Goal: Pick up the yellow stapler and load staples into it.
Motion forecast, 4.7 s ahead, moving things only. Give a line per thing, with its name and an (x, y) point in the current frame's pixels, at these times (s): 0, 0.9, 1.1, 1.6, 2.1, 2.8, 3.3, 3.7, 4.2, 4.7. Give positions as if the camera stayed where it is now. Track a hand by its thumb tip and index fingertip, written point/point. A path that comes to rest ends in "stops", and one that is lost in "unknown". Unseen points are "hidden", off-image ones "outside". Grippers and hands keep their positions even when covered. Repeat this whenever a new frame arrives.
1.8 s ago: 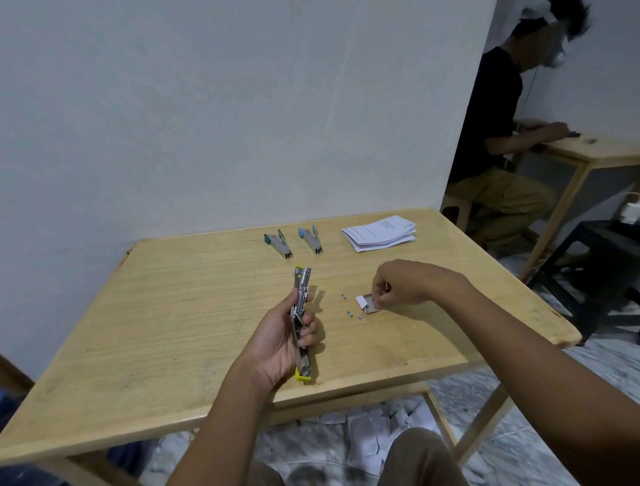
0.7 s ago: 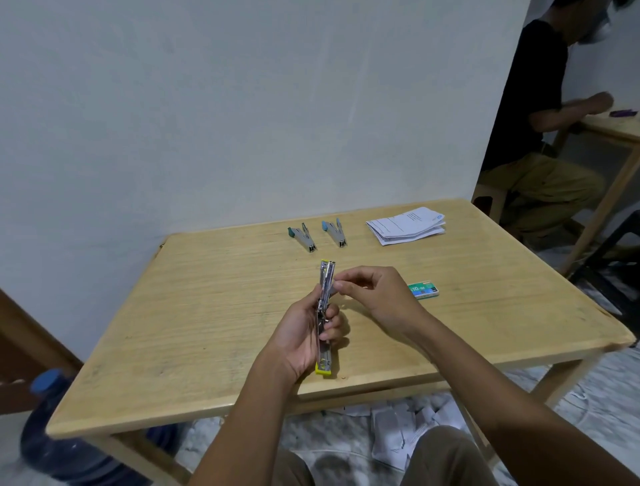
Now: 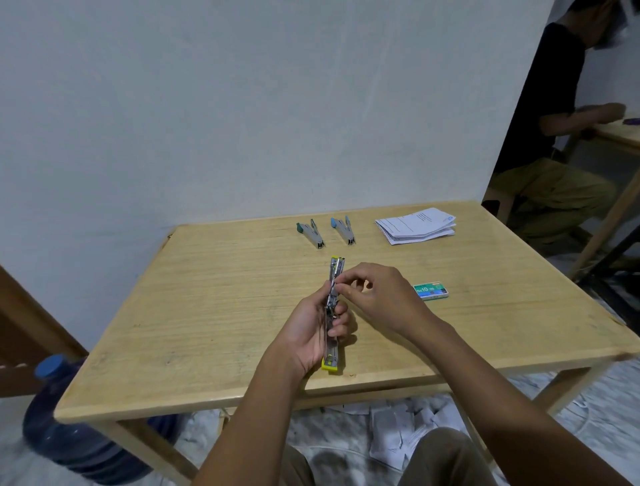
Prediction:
yellow stapler: (332, 314) (331, 312) (331, 312) (331, 312) (329, 311) (331, 312) (333, 313) (328, 306) (341, 290) (352, 287)
left hand: (336, 279)/(340, 308) (329, 282)/(342, 301) (330, 282)/(342, 303) (329, 284)/(347, 294) (324, 284)/(343, 293) (327, 283)/(346, 296) (329, 282)/(347, 297) (323, 283)/(351, 293) (338, 284)/(359, 291) (349, 285)/(367, 293)
right hand: (337, 286)/(335, 283) (340, 296)/(334, 293) (342, 289)/(339, 276) (335, 305)/(333, 292) (335, 313)/(334, 304) (333, 283)/(328, 280) (335, 276)/(331, 272) (327, 359)/(322, 320) (356, 290)/(349, 272) (356, 255)/(340, 271)

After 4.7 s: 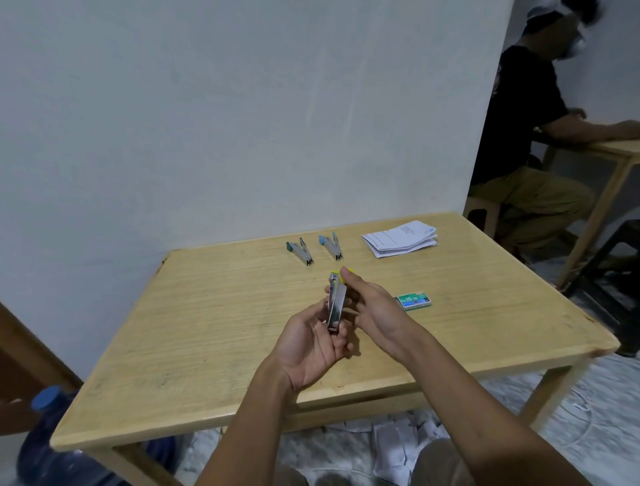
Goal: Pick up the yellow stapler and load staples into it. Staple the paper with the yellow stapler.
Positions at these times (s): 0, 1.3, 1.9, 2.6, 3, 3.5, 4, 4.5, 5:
yellow stapler: (337, 301) (433, 262) (455, 259) (419, 267) (398, 300) (420, 289) (421, 295) (409, 342) (366, 359)
stack of printed paper: (401, 238) (401, 238) (400, 241) (368, 261) (358, 264) (357, 277) (360, 290) (339, 269) (331, 272)
left hand: (334, 300)/(351, 306) (381, 225)/(372, 227) (390, 239)/(373, 237) (351, 244)/(359, 250) (348, 251)/(357, 257) (329, 280)/(337, 267) (332, 295)/(339, 297) (333, 299)/(333, 313) (336, 305)/(346, 322)
right hand: (338, 270)/(326, 286) (435, 225)/(412, 247) (454, 221)/(436, 245) (406, 272)/(395, 258) (390, 309)/(372, 291) (383, 280)/(382, 293) (388, 297)/(381, 295) (392, 303)/(385, 321) (347, 315)/(340, 331)

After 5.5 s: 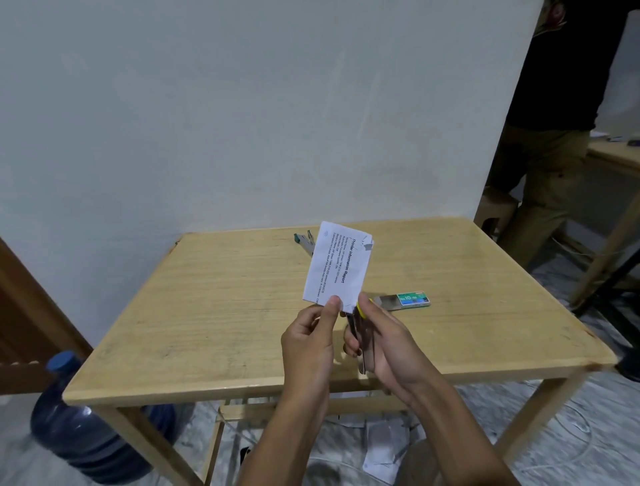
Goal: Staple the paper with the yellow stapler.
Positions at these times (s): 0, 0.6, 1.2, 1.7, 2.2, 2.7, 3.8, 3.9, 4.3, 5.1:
yellow stapler: (361, 339) (362, 340) (358, 342) (356, 346) (358, 340) (366, 338) (370, 341) (376, 331) (398, 296) (436, 265)
stack of printed paper: (339, 266) (339, 265) (337, 262) (347, 269) (345, 267) (351, 269) (350, 274) (342, 271) (352, 279) (387, 239)
left hand: (335, 298)/(343, 314) (334, 298)/(342, 313) (334, 297)/(343, 310) (340, 304)/(346, 324) (340, 303)/(343, 325) (364, 320)/(359, 308) (336, 296)/(339, 314) (330, 294)/(335, 310) (344, 303)/(350, 318) (381, 244)/(380, 239)
right hand: (353, 293)/(332, 296) (352, 303)/(336, 304) (348, 300)/(329, 303) (350, 303)/(328, 297) (350, 298)/(329, 297) (355, 298)/(339, 292) (361, 293)/(341, 296) (371, 286)/(348, 307) (370, 289)/(365, 296) (424, 250)/(419, 255)

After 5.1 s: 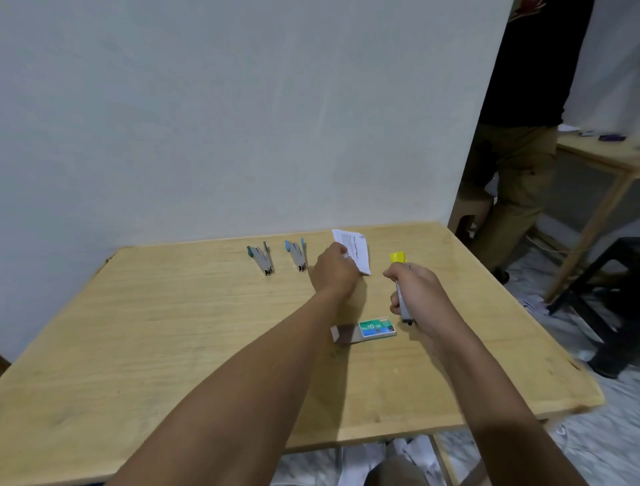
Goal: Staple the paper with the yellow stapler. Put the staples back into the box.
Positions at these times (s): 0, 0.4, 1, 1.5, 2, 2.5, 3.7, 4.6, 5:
yellow stapler: (402, 289) (403, 294) (276, 299) (230, 267) (222, 263) stops
green and blue staple box: (373, 329) (373, 329) (373, 329) (373, 329) (373, 329) (373, 329) (370, 331) (360, 337) (357, 344)
left hand: (345, 258)/(344, 251) (356, 262)/(347, 260) (209, 321)/(195, 319) (208, 323)/(195, 320) (208, 321)/(191, 314) (205, 320)/(190, 315) (344, 363)/(343, 338) (343, 350)/(342, 329) (343, 347)/(338, 331)
right hand: (387, 271)/(383, 277) (389, 278)/(387, 282) (269, 306)/(282, 313) (223, 270)/(240, 271) (216, 276)/(227, 268) (240, 277)/(243, 269) (377, 322)/(381, 308) (365, 330)/(363, 314) (359, 338)/(355, 320)

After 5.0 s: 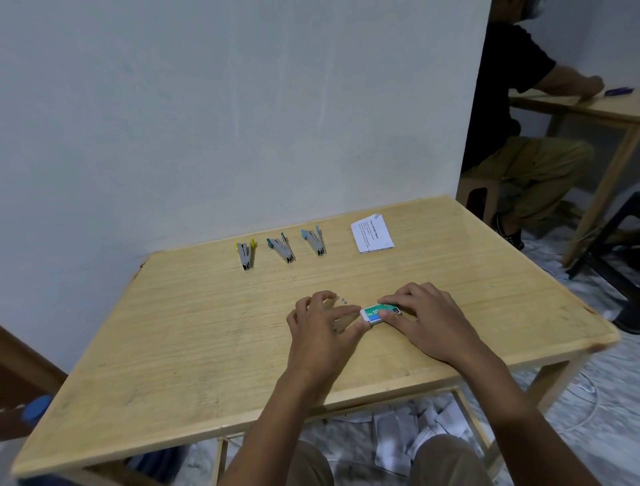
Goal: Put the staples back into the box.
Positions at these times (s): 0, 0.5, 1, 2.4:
green and blue staple box: (380, 314) (380, 313) (385, 306) (377, 333)
left hand: (368, 317)/(362, 304) (371, 317)/(367, 305) (365, 309)/(366, 296) (347, 345)/(359, 335)
right hand: (381, 307)/(376, 292) (381, 307)/(376, 293) (386, 302)/(384, 287) (389, 333)/(381, 311)

